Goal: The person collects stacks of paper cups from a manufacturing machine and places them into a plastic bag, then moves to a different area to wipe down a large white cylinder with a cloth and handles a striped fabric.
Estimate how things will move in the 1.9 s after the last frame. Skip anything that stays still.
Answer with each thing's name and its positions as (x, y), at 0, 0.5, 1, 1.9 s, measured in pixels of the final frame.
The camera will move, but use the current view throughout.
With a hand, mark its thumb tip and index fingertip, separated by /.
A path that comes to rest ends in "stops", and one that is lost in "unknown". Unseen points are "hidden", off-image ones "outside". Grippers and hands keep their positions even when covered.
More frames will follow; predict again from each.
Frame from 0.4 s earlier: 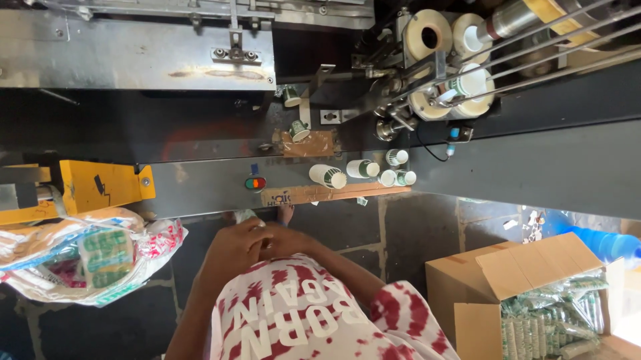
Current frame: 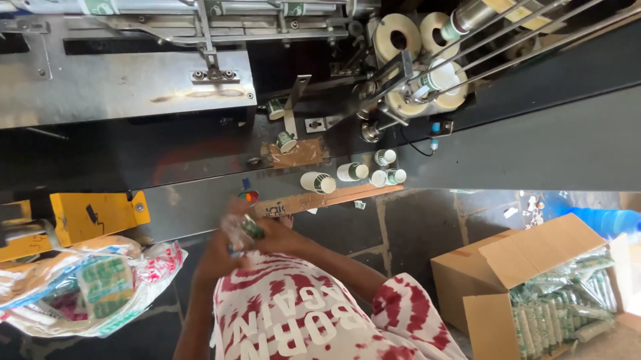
stack of paper cups in clear plastic sleeve: (241, 232) (234, 240) (179, 264) (251, 248)
left hand: (241, 232)/(225, 204) (244, 238)/(244, 229) (221, 257)/(218, 245) (247, 255)/(246, 242)
right hand: (241, 244)/(246, 242) (259, 233)/(253, 225) (258, 239)/(264, 237) (237, 227)/(234, 226)

